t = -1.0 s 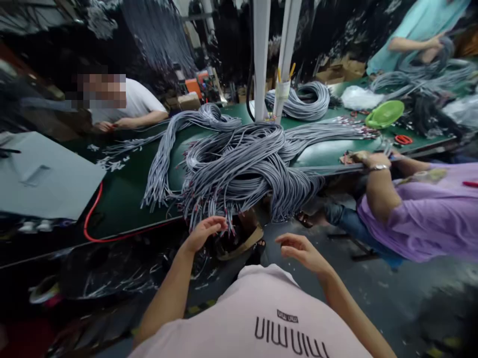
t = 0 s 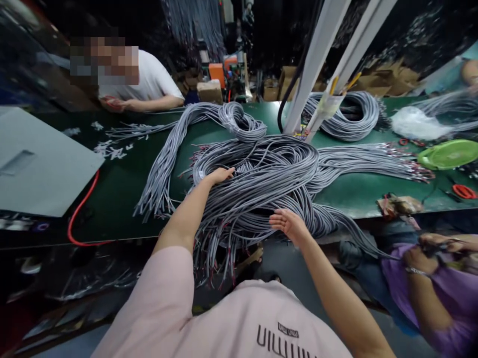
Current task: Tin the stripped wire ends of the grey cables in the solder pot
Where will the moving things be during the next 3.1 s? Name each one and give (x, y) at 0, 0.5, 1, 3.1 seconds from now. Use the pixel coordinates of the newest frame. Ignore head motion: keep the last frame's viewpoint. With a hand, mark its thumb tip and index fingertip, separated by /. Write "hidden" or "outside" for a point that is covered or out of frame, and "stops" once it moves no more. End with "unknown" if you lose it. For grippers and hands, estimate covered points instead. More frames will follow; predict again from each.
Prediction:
bundle of grey cables: (265, 174) (266, 178) (283, 183) (300, 156)
left hand: (238, 169)/(235, 180) (232, 190)/(228, 186) (260, 235)/(249, 214) (186, 170)/(198, 171)
right hand: (280, 209)/(277, 210) (259, 207)/(260, 216) (262, 213)/(262, 220) (340, 230)/(312, 225)

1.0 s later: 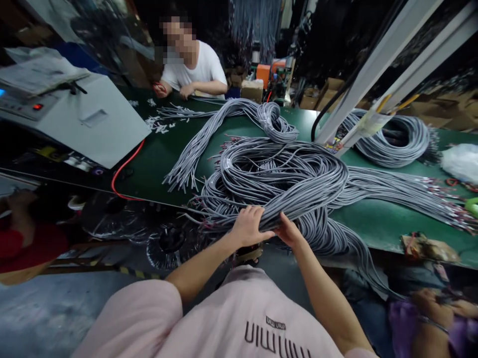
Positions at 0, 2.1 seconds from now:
bundle of grey cables: (302, 189) (327, 167)
left hand: (270, 229)/(264, 207) (217, 153)/(227, 157)
right hand: (277, 209)/(273, 216) (351, 250)/(322, 238)

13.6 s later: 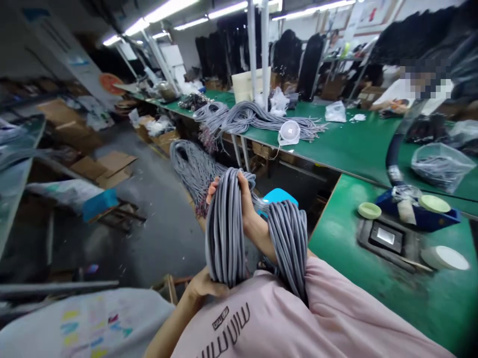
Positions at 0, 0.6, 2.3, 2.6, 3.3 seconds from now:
bundle of grey cables: (288, 237) (243, 184) (295, 112) (298, 114) (304, 115)
bundle of grey cables: (226, 227) hidden (350, 107) (335, 128) (319, 147)
right hand: (239, 171)/(221, 181) (224, 170)/(220, 181) (286, 114)/(285, 120) (290, 116)/(288, 122) (293, 117)/(292, 122)

